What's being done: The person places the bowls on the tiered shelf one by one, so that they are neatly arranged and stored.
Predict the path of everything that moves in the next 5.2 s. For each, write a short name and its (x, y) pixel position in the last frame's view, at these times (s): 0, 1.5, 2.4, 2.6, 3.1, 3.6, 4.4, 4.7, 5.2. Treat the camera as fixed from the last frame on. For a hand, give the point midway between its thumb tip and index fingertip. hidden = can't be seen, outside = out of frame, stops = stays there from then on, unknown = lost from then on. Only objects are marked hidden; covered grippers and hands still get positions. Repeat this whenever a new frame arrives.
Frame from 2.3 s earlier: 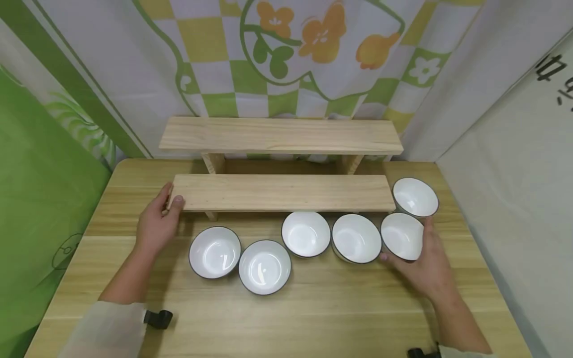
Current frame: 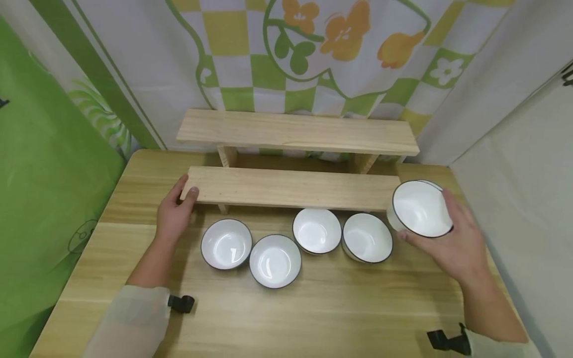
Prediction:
white bowl with dark rim: (421, 210) (381, 176) (359, 161) (354, 158) (342, 152) (327, 146) (301, 139) (289, 135) (274, 132)
right hand: (425, 210) (386, 175) unknown

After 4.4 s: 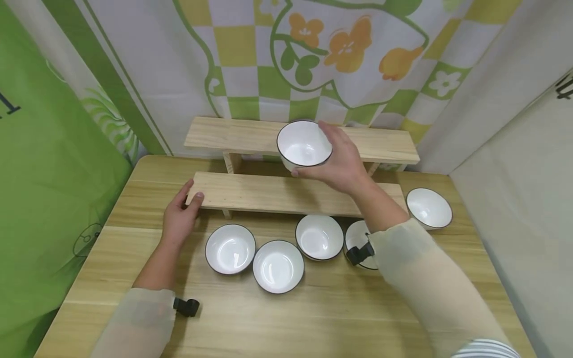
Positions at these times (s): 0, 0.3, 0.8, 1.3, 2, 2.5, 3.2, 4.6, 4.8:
white bowl with dark rim: (304, 146) (294, 142) (279, 139) (263, 135) (247, 130) (241, 127) stops
right hand: (311, 147) (300, 143) (286, 140) (270, 136) (255, 130) (247, 128) (249, 124) (275, 129) (278, 131)

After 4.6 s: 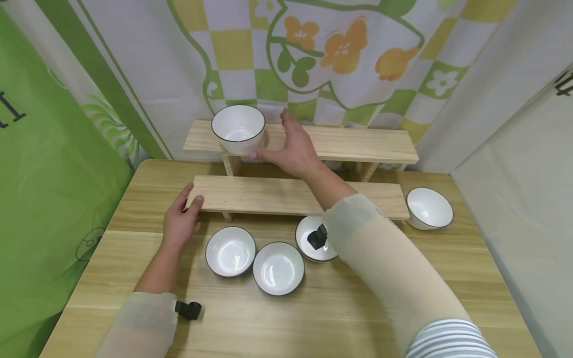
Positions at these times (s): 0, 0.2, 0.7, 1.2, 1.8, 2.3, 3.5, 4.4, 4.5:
right hand: (273, 131) (276, 133) (282, 138) (289, 144) (300, 149) (309, 157) (335, 176) (363, 188) (366, 189)

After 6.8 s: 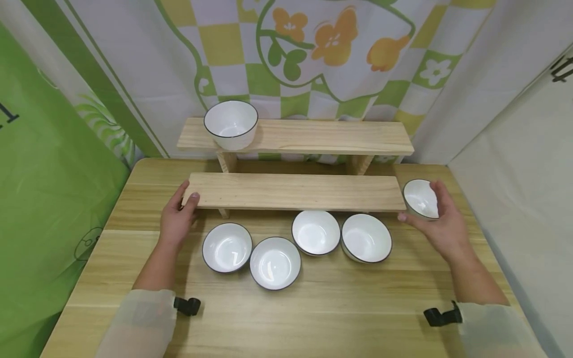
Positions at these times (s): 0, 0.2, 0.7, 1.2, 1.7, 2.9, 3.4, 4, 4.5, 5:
white bowl with dark rim: (423, 201) (423, 200) (425, 201) (426, 200) hidden (432, 198) (437, 196) (439, 193) (440, 191) (437, 187)
right hand: (421, 197) (423, 198) (427, 200) (433, 201) unknown

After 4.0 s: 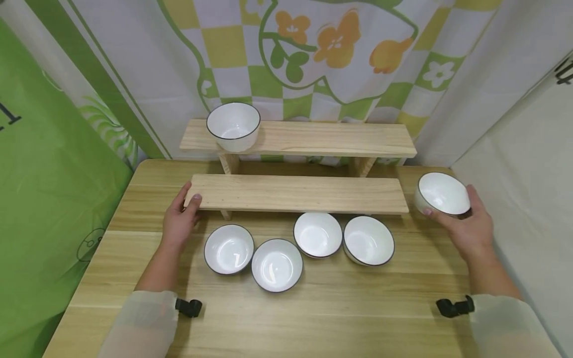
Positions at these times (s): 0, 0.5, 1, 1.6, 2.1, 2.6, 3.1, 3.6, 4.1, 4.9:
white bowl with dark rim: (442, 196) (443, 194) (441, 190) (428, 184) (413, 178) (398, 167) (383, 158) (366, 152) (348, 145) (321, 135)
right hand: (451, 197) (452, 195) (450, 191) (437, 185) (422, 179) (405, 168) (391, 158) (374, 153) (355, 144) (331, 134)

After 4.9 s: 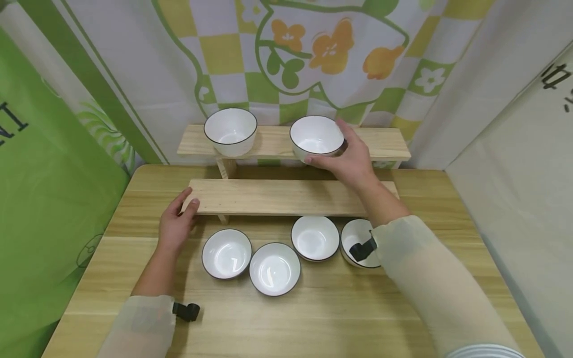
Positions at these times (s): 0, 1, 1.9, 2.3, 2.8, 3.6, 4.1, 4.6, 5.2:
white bowl with dark rim: (317, 139) (300, 128) stops
right hand: (327, 138) (309, 128) (318, 129) (331, 132) (342, 138) (350, 150) (355, 164) (358, 178) (366, 194)

